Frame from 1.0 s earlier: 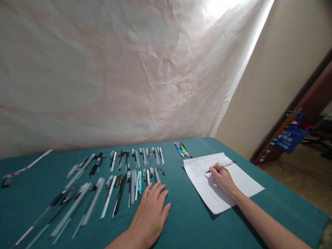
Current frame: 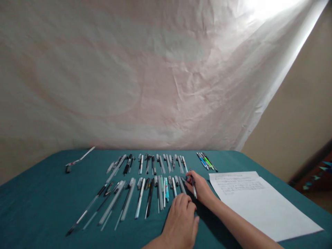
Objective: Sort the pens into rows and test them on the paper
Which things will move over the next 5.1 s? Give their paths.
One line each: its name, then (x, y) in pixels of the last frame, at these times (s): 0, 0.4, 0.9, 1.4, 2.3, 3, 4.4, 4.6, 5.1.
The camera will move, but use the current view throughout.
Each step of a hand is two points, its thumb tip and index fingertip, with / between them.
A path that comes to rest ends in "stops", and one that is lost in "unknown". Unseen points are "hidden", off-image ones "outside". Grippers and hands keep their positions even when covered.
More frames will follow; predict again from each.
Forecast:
clear pen with black grip: (194, 187) (198, 184) (200, 185) (209, 205) (214, 218) (205, 216) (181, 183) (195, 164) (214, 161)
clear pen cap with black clip: (185, 181) (186, 179) (185, 177) (183, 184) (178, 187) (178, 187) (165, 174) (184, 155) hidden
left hand: (197, 221)/(198, 213) (197, 219)/(199, 210) (197, 215)/(200, 208) (183, 185)/(184, 181) (177, 180)/(179, 181) (179, 182)/(179, 181) (166, 174)/(163, 171) (172, 181)/(169, 173) (177, 188)/(177, 180)
right hand: (188, 183)/(186, 177) (192, 182)/(190, 176) (191, 181)/(191, 175) (190, 191)/(189, 187) (191, 201)/(190, 200) (188, 202)/(185, 203) (192, 189)/(191, 192) (203, 172)/(202, 174) (216, 163)/(215, 164)

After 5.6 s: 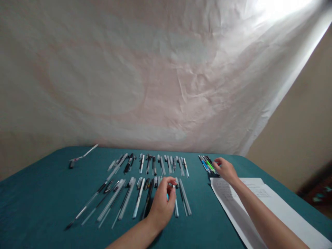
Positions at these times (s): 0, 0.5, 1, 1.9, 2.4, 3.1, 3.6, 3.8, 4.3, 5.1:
frosted pen barrel: (185, 196) (183, 192) (192, 190) (186, 197) (186, 195) (164, 177) (168, 180) (176, 182) (174, 178) (173, 183)
thin black ink refill: (183, 201) hidden hidden (179, 194) (181, 200) (189, 189) (191, 191) (187, 187) hidden hidden
left hand: (175, 189)/(177, 182) (176, 191)/(179, 185) (177, 194)/(183, 191) (184, 188)/(181, 188) (182, 186)/(181, 186) (158, 174)/(159, 175) (164, 176)/(165, 178) (171, 179)/(171, 181) (168, 178)/(170, 178) (170, 181)/(171, 181)
right hand: (213, 164)/(213, 163) (184, 196)/(184, 179) (199, 199)/(194, 193) (182, 201)/(186, 206) (183, 205)/(188, 209) (202, 199)/(200, 202) (201, 198)/(200, 200) (197, 192)/(196, 192) (197, 174)/(191, 179) (184, 192)/(179, 189)

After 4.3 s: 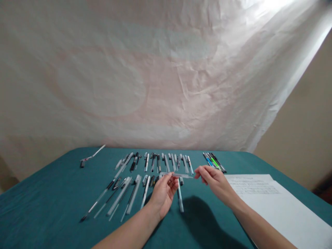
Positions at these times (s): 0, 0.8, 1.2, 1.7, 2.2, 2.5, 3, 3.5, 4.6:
right hand: (200, 170)/(195, 176) (188, 188)/(183, 185) (187, 190)/(184, 189) (189, 191)/(183, 188) (192, 185)/(190, 182) (191, 186)/(188, 184) (190, 186)/(188, 184) (191, 185)/(188, 184) (193, 182)/(192, 193)

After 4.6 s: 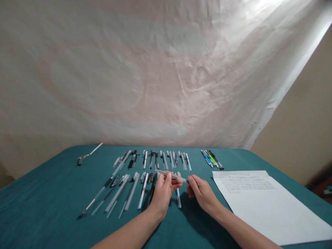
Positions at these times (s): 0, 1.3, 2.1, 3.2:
frosted pen barrel: (172, 176) (175, 177) (190, 182) (204, 201)
left hand: (172, 173)/(172, 175) (174, 174)/(175, 176) (190, 178)/(190, 181) (206, 191)/(206, 196)
right hand: (190, 178)/(189, 189) (192, 178)/(191, 189) (211, 188)/(210, 193) (212, 196)/(200, 184)

